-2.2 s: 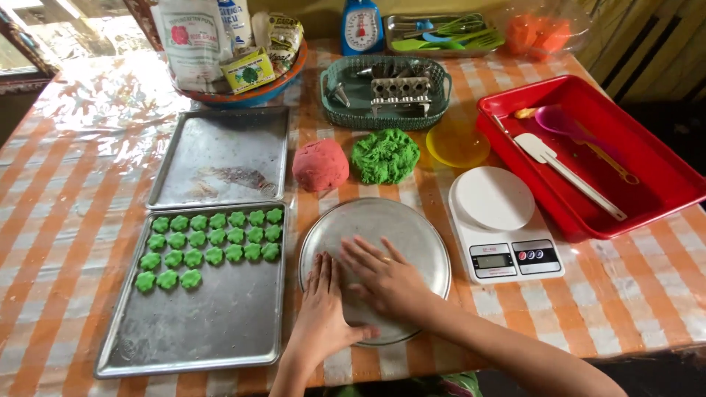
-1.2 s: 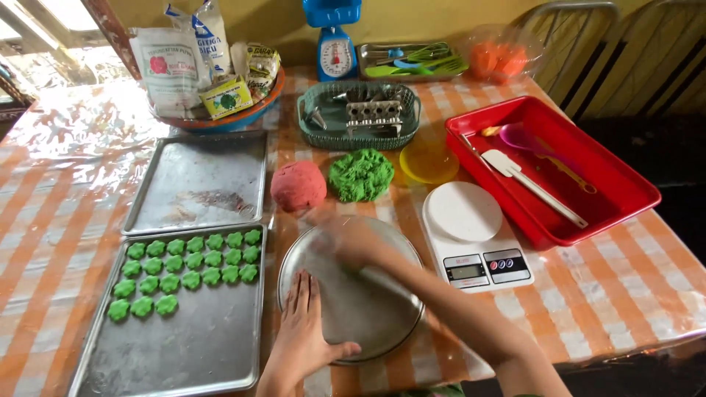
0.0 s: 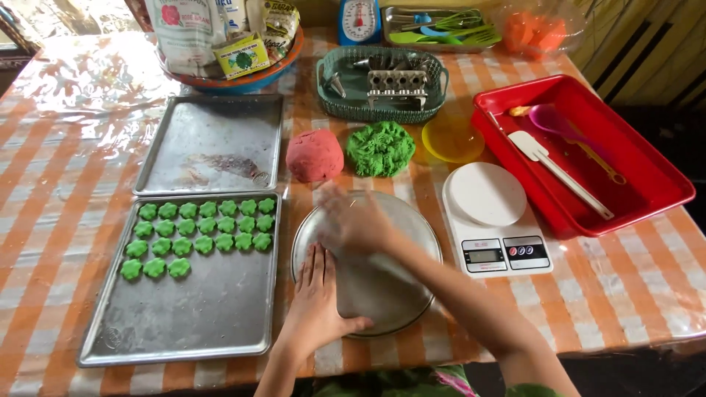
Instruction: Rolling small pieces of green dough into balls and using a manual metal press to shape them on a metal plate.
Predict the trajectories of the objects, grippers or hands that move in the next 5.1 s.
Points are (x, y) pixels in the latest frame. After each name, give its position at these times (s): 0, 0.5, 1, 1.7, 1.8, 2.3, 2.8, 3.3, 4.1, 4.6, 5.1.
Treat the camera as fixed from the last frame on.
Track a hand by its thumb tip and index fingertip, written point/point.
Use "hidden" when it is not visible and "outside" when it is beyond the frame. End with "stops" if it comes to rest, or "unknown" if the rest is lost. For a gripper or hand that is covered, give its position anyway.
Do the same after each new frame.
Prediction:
left hand: (374, 322)/(326, 249) (375, 323)/(328, 250) (375, 321)/(328, 250) (380, 320)/(335, 253) (380, 321)/(332, 250) (381, 320)/(335, 251) (380, 321)/(330, 251) (380, 320)/(332, 250) (377, 322)/(341, 250) (392, 236)/(390, 213) (360, 227)/(367, 213)
right hand: (315, 231)/(316, 193) (335, 202)/(334, 177) (355, 216)/(351, 194) (322, 241)/(319, 206) (339, 270)/(329, 239) (366, 248)/(370, 224) (342, 253)/(339, 237) (364, 208)/(347, 213) (370, 209)/(358, 208) (388, 196)/(370, 173) (361, 252)/(346, 211)

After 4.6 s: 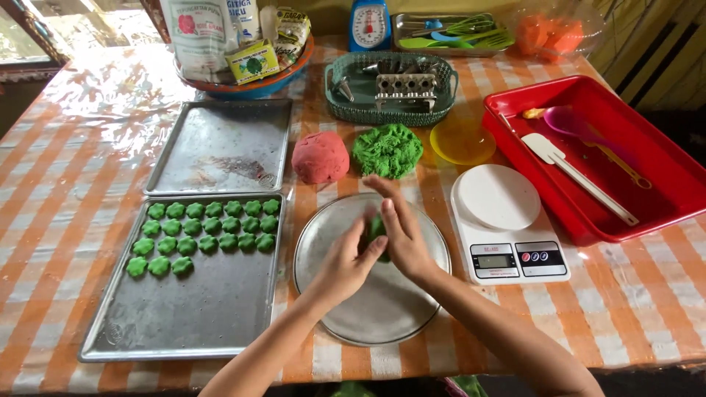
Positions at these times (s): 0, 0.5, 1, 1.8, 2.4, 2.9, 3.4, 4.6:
small green dough ball: (377, 235) (371, 239) (379, 242) (350, 253) (343, 235) (354, 242) (378, 257) (356, 264)
left hand: (392, 239)/(391, 216) (361, 231)/(369, 216) (389, 261)/(386, 230) (348, 216)/(361, 240) (346, 226)/(354, 215) (338, 225)/(354, 223) (364, 236)/(371, 210) (335, 223)/(362, 206)
right hand: (387, 197)/(369, 174) (357, 254)/(345, 213) (401, 205)/(358, 190) (382, 208)/(361, 201) (352, 255)/(358, 245) (357, 271)/(357, 211) (393, 213)/(378, 230) (346, 290)/(331, 239)

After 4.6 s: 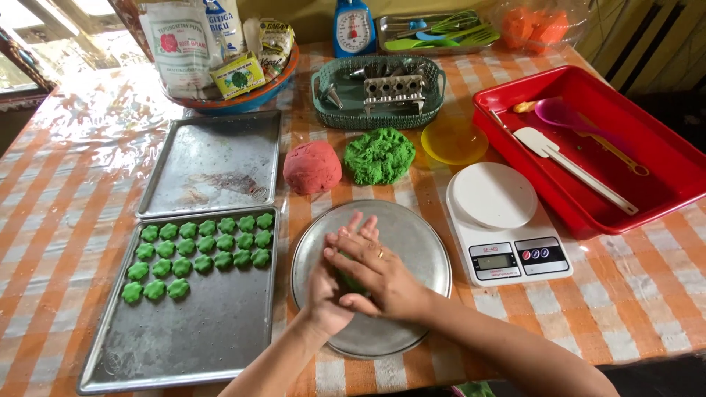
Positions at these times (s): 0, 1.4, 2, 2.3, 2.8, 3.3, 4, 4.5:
small green dough ball: (350, 277) (375, 248) (358, 269) (357, 279) (355, 275) (357, 283) (369, 263) (364, 269)
left hand: (326, 236)/(354, 217) (358, 251)/(359, 237) (350, 265)/(361, 249) (335, 246)/(346, 275) (337, 243)/(355, 237) (294, 238)/(361, 216) (357, 261)/(378, 229) (349, 249)/(357, 233)
right hand: (340, 306)/(323, 254) (387, 217)/(395, 245) (373, 259)/(378, 268) (368, 272)/(378, 268) (373, 251)/(362, 221) (332, 311)/(335, 253) (353, 268)/(354, 248) (352, 294)/(333, 220)

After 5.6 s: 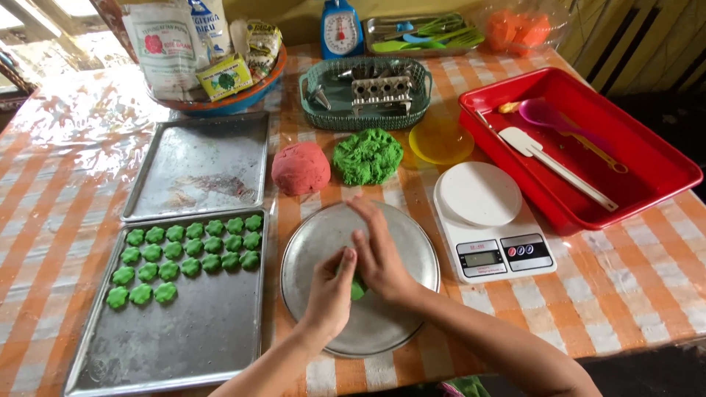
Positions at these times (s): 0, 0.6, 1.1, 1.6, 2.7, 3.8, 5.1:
small green dough ball: (357, 286) (347, 236) (360, 246) (380, 248) (380, 244) hidden (353, 251)
left hand: (352, 253)/(359, 272) (300, 235)/(348, 202) (372, 328)/(333, 266) (371, 331)/(332, 270) stops
right hand: (356, 234)/(348, 203) (335, 245)/(327, 204) (340, 226)/(331, 185) (375, 233)/(386, 241) (369, 246)/(368, 207) (332, 264)/(319, 230) (348, 268)/(334, 235)

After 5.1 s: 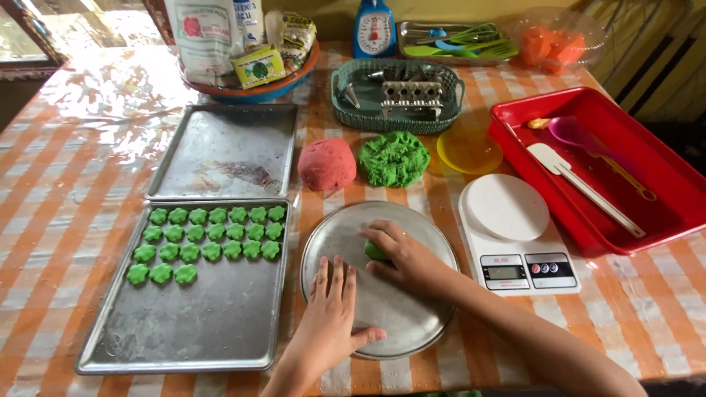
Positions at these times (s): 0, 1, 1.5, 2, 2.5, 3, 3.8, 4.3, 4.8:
small green dough ball: (376, 249) (363, 248) (367, 246) (371, 244) (374, 242) (391, 238) (390, 254) (372, 245) (381, 262)
left hand: (386, 334)/(351, 269) (382, 334)/(350, 268) (383, 335)/(349, 266) (383, 334)/(348, 270) (383, 335)/(348, 269) (383, 334)/(350, 269) (402, 315)/(375, 251) (393, 265)/(376, 217) (393, 256)/(391, 253)
right hand: (369, 266)/(359, 232) (351, 264)/(345, 234) (330, 251)/(333, 214) (331, 229)/(326, 198) (340, 227)/(340, 190) (370, 225)/(365, 191) (385, 244)/(370, 240) (388, 262)/(384, 238) (385, 264)/(393, 254)

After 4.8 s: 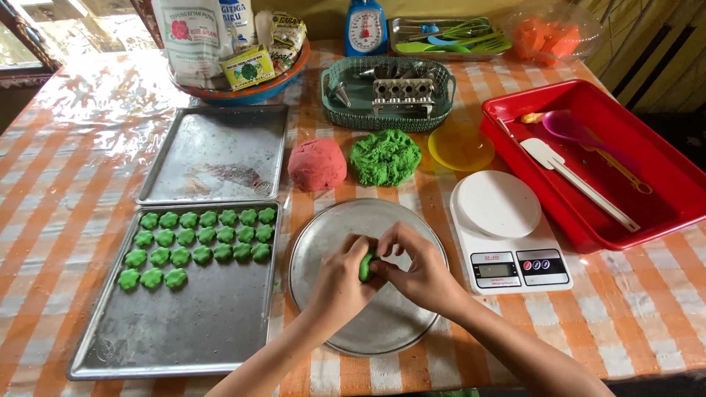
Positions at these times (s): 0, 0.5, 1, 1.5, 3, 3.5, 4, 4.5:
small green dough ball: (367, 264) (358, 256) (366, 259) (350, 258) hidden (373, 232) (382, 236) (392, 236)
left hand: (380, 258)/(377, 255) (342, 233)/(367, 241) (359, 253)/(380, 237) (340, 234)/(358, 221) (366, 331)/(332, 270) stops
right hand: (371, 265)/(378, 255) (380, 247)/(379, 228) (363, 272)/(369, 254) (359, 302)/(361, 243) (316, 227)/(313, 203) (339, 211)/(338, 207) (351, 207)/(353, 181) (376, 213)/(391, 177)

